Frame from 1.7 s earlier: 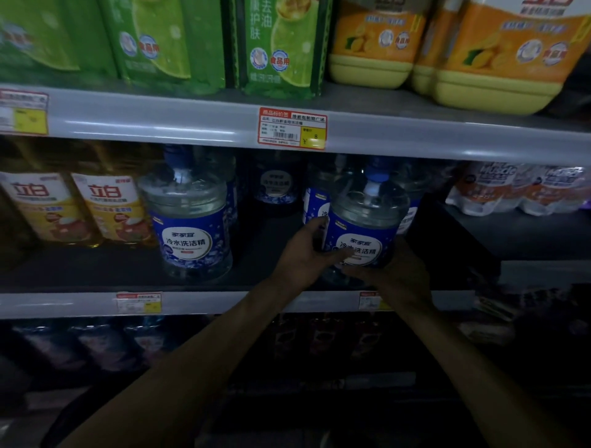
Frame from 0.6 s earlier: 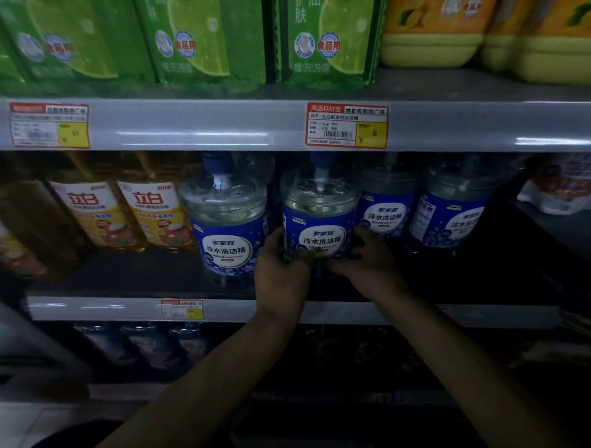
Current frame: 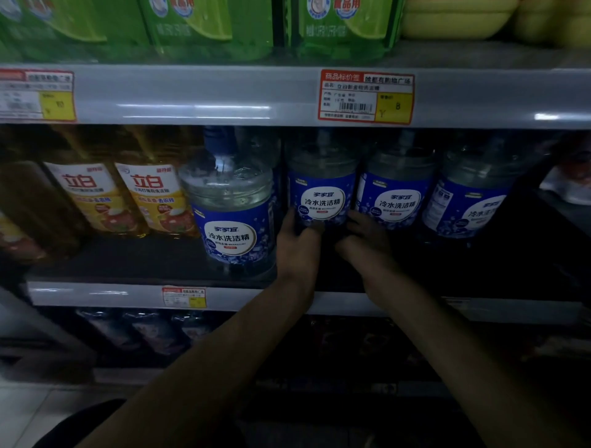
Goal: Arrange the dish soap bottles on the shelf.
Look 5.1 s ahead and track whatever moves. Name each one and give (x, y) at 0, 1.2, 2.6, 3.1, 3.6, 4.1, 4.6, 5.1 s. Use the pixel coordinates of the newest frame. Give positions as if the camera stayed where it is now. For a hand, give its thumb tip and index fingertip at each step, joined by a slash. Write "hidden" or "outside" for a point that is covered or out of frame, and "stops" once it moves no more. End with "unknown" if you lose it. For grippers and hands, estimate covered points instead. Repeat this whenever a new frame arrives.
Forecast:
clear pump bottle with blue label: (395, 191) (395, 191) (409, 188) (439, 230) (540, 243) (528, 228) (525, 235) (528, 230)
left hand: (324, 228)/(309, 204) (382, 232)/(348, 201) (420, 218)/(372, 186) (436, 273)/(397, 205) (523, 287)/(480, 219) (518, 270)/(477, 212) (435, 244)/(420, 222) (399, 230)/(382, 204)
right hand: (338, 250)/(339, 212) (391, 235)/(409, 217) (414, 252)/(414, 219) (400, 284)/(430, 218) (501, 290)/(543, 221) (510, 275)/(544, 223) (511, 272)/(543, 265) (428, 269)/(432, 250)

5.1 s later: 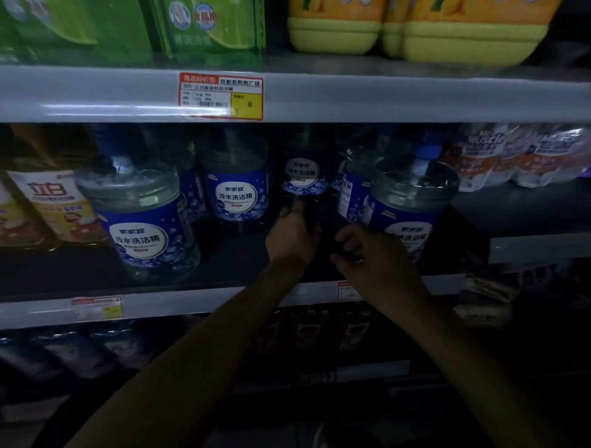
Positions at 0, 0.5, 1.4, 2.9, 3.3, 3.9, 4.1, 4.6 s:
clear pump bottle with blue label: (406, 214) (406, 214) (406, 214) (404, 214) (406, 209) (351, 221) (322, 207) (313, 199)
left hand: (317, 223)/(301, 201) (325, 207)/(293, 193) (315, 193)/(282, 194) (384, 234)/(371, 214) (416, 232)/(380, 195) (346, 251)/(316, 202) (319, 239)/(290, 192) (311, 217)/(290, 185)
right hand: (330, 253)/(334, 237) (331, 257)/(332, 246) (334, 260)/(333, 248) (384, 260)/(410, 229) unknown

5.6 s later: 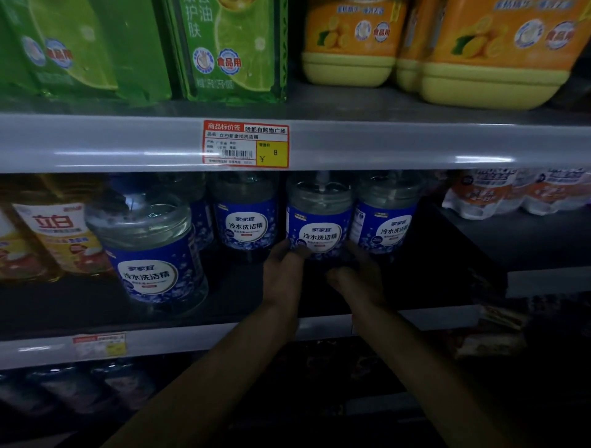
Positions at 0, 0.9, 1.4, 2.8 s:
clear pump bottle with blue label: (319, 220) (313, 213) stops
clear pump bottle with blue label: (385, 216) (385, 216) (385, 216) (421, 221)
left hand: (316, 251)/(311, 239) (313, 250)/(302, 229) (312, 253)/(302, 229) (383, 251)/(368, 224)
right hand: (326, 278)/(332, 240) (316, 271)/(326, 231) (321, 267)/(329, 235) (387, 267)/(391, 230)

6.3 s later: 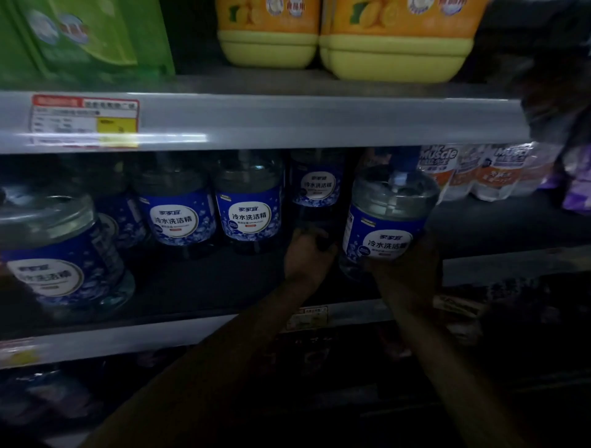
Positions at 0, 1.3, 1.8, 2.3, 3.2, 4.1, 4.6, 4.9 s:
clear pump bottle with blue label: (388, 224) (372, 223) (372, 223) (373, 223) (321, 205) (316, 200) stops
left hand: (332, 245)/(325, 237) (318, 242)/(305, 214) unknown
right hand: (366, 260)/(406, 235) (332, 247)/(405, 226) unknown

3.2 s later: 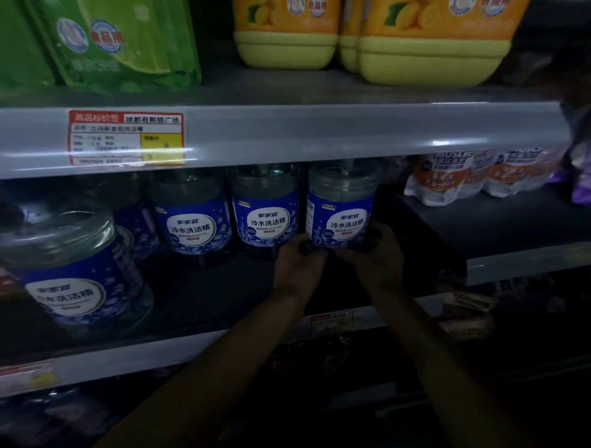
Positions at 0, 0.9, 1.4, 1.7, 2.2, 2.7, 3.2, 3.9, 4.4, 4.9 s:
clear pump bottle with blue label: (72, 272) (72, 272) (72, 272) (72, 272) (72, 272) (72, 272) (72, 272) (80, 260) (83, 260) (81, 265)
left hand: (321, 255)/(322, 242) (329, 254)/(319, 226) (262, 251)/(250, 229) (263, 248)/(251, 221) (302, 262)/(302, 237) (332, 250)/(320, 220) (273, 271)/(272, 242) (49, 321)/(16, 285) (70, 310)/(54, 277) (6, 312)/outside
right hand: (333, 250)/(364, 225) (328, 243)/(350, 217) (289, 270)/(290, 228) (282, 269)/(288, 223) (333, 257)/(345, 241) (337, 255)/(346, 217) (299, 260)/(322, 220) (77, 337)/(117, 270) (89, 327)/(111, 271) (66, 340)/(91, 304)

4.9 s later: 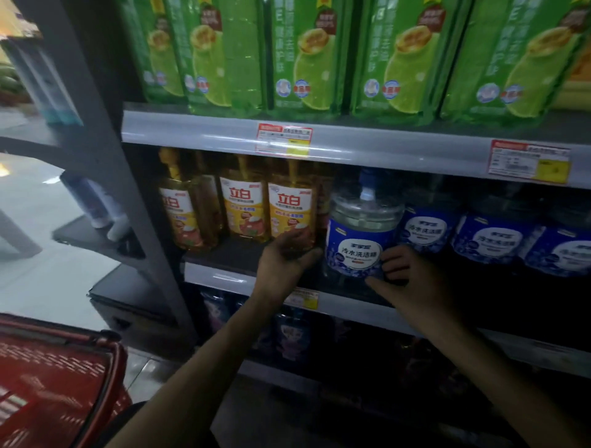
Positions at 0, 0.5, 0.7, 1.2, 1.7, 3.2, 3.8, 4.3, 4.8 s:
yellow dish soap pump bottle: (187, 211) (187, 211) (187, 211) (187, 211) (187, 211) (172, 208) (174, 204) (188, 206) (185, 206)
left hand: (320, 252)/(307, 233) (278, 234)/(275, 224) (277, 222)/(280, 217) (249, 224)/(248, 215) (231, 217)/(246, 218) (171, 266)/(181, 245) (174, 250)/(171, 225) (189, 249)/(189, 223) (193, 245)/(194, 226)
right hand: (363, 281)/(378, 263) (281, 260)/(296, 228) (283, 255)/(296, 224) (277, 264)/(286, 228) (245, 250)/(250, 210) (177, 241)/(190, 221) (170, 225)/(198, 202) (190, 229)/(213, 207) (190, 235)/(214, 212)

